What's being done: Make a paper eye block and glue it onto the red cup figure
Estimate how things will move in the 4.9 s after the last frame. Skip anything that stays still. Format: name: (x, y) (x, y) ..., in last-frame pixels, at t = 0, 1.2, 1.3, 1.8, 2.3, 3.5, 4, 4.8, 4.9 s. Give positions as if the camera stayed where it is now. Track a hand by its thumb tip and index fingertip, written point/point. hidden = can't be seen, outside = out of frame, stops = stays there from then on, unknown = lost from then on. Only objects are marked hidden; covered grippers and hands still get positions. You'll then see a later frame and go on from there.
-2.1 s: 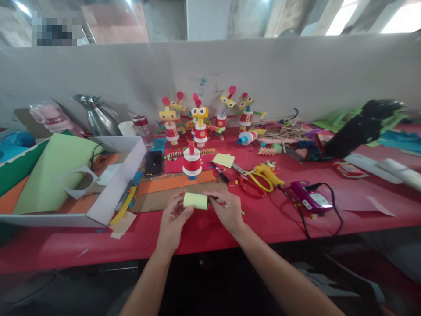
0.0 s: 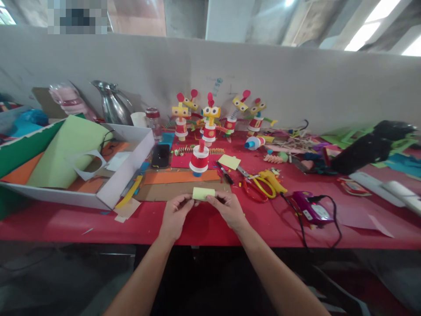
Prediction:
light yellow paper roll: (204, 194) (208, 179) (220, 148) (202, 133) (201, 134) (201, 135) (200, 133) hidden hidden
left hand: (196, 199)/(197, 196) (197, 202)/(186, 181) (195, 199)/(190, 186) (195, 198)/(191, 190) (193, 197)/(190, 190) (193, 198)/(190, 190) (193, 198)/(190, 190) (185, 190)/(184, 192) (178, 178)/(180, 184)
right hand: (206, 197)/(203, 200) (215, 182)/(214, 172) (222, 155)/(222, 145) (208, 133)/(208, 127) (207, 135)/(207, 129) (204, 135)/(204, 128) (208, 129)/(205, 127) (233, 136)/(229, 134) (232, 154)/(226, 150)

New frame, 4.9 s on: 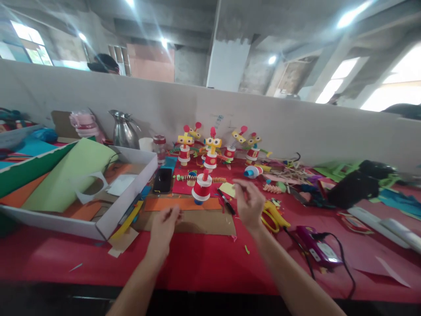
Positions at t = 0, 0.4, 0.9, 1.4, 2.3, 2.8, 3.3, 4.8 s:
light yellow paper roll: hidden hidden (157, 171) (207, 209) (200, 210) (195, 209) (174, 206) (171, 208)
light yellow paper square: (227, 189) (227, 189) (227, 189) (227, 189) (227, 189) (227, 189) (231, 186) (229, 224)
left hand: (182, 207)/(183, 214) (189, 183)/(192, 174) (156, 170)/(154, 179) (204, 214)/(202, 215) (197, 212)/(196, 213) (191, 213)/(188, 212) (162, 211)/(168, 209) (200, 230)/(200, 220)
right hand: (236, 186)/(231, 181) (217, 219)/(207, 213) (217, 219)/(208, 212) (211, 212)/(210, 220) (205, 217)/(201, 225) (233, 199)/(226, 195) (239, 193)/(236, 193) (238, 232)/(233, 229)

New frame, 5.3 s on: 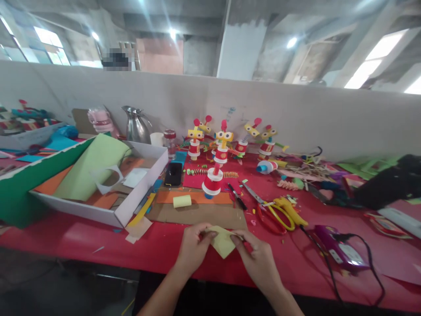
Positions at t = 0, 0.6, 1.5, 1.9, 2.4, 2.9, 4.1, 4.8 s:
light yellow paper square: (222, 241) (222, 234) (223, 232) (220, 225) (222, 227) (220, 223) (208, 227) (209, 227)
scissors with red and yellow handles: (266, 208) (266, 208) (266, 206) (283, 222) (292, 227) (275, 252) (272, 226) (269, 221)
left hand: (216, 231)/(218, 233) (213, 229)/(212, 233) (216, 229)/(211, 232) (213, 226)/(208, 222) (214, 227)/(209, 222) (213, 225)/(207, 216) (205, 226)/(201, 217) (203, 224)/(203, 228)
right hand: (234, 235)/(230, 237) (243, 230)/(243, 242) (269, 221)/(269, 211) (268, 224)/(277, 225) (283, 224)/(279, 223) (257, 242)/(256, 250) (267, 243)/(269, 221) (272, 229)/(273, 223)

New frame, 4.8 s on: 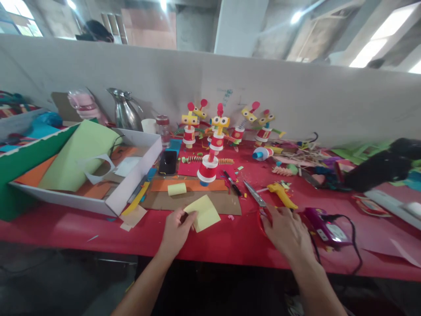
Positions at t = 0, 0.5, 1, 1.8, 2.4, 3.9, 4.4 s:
light yellow paper square: (203, 213) (196, 216) (232, 192) (244, 167) stops
scissors with red and yellow handles: (262, 205) (270, 213) stops
beige paper piece: (134, 216) (134, 216) (143, 215) (196, 230) (206, 213) (211, 203) (210, 209)
left hand: (197, 211)/(197, 214) (188, 216)/(192, 213) (151, 224)/(148, 219) (191, 224)/(191, 223) (207, 203)/(206, 207) (208, 205)/(208, 198) (208, 207)/(207, 210)
right hand: (265, 213)/(266, 207) (204, 224)/(199, 225) (234, 200)/(232, 203) (208, 235)/(205, 228) (217, 220)/(212, 212) (211, 204)/(216, 199) (214, 203)/(214, 206)

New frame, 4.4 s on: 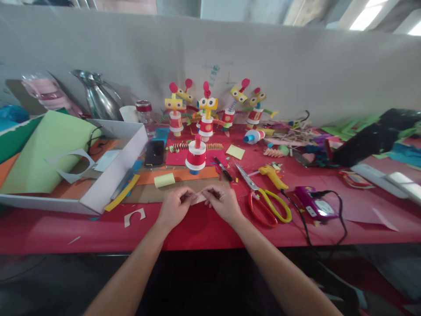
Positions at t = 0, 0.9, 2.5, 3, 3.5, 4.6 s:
scissors with red and yellow handles: (261, 195) (261, 195) (218, 275) (222, 273) (220, 275) (231, 272)
beige paper piece: (199, 198) (197, 219) (171, 201) (173, 202) (177, 211) (178, 220)
left hand: (197, 197)/(196, 200) (199, 212)/(201, 215) (174, 199)/(172, 197) (175, 201)/(173, 198) (183, 205)/(180, 207) (187, 213)/(180, 216)
right hand: (203, 192)/(203, 195) (201, 220)/(202, 229) (260, 299)/(211, 261) (262, 286)/(217, 264) (267, 273)/(215, 265) (288, 269)/(233, 276)

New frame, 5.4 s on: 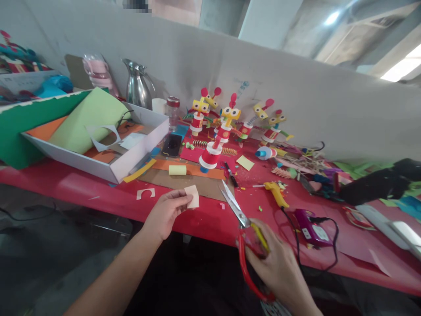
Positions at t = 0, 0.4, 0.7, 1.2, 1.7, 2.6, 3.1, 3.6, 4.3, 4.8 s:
scissors with red and yellow handles: (246, 228) (247, 215) (228, 221) (238, 214) (234, 210) (214, 235) (207, 232) (208, 232) (208, 234) (212, 238)
beige paper piece: (191, 197) (199, 205) (211, 227) (217, 212) (214, 207) (199, 186) (197, 191) stops
left hand: (193, 195)/(189, 196) (199, 204)/(198, 190) (211, 224)/(215, 203) (218, 215)/(212, 216) (216, 208)/(212, 210) (200, 187)/(194, 191) (202, 192)/(197, 195) (200, 192)/(195, 195) (198, 191)/(194, 194) (197, 191)/(194, 193)
right hand: (245, 240)/(246, 222) (240, 218)/(242, 205) (213, 229)/(225, 211) (224, 214)/(237, 207) (220, 211)/(230, 205) (201, 262)/(202, 232) (205, 236)/(195, 227) (207, 234)/(198, 232) (207, 236)/(198, 237) (211, 241)/(202, 237)

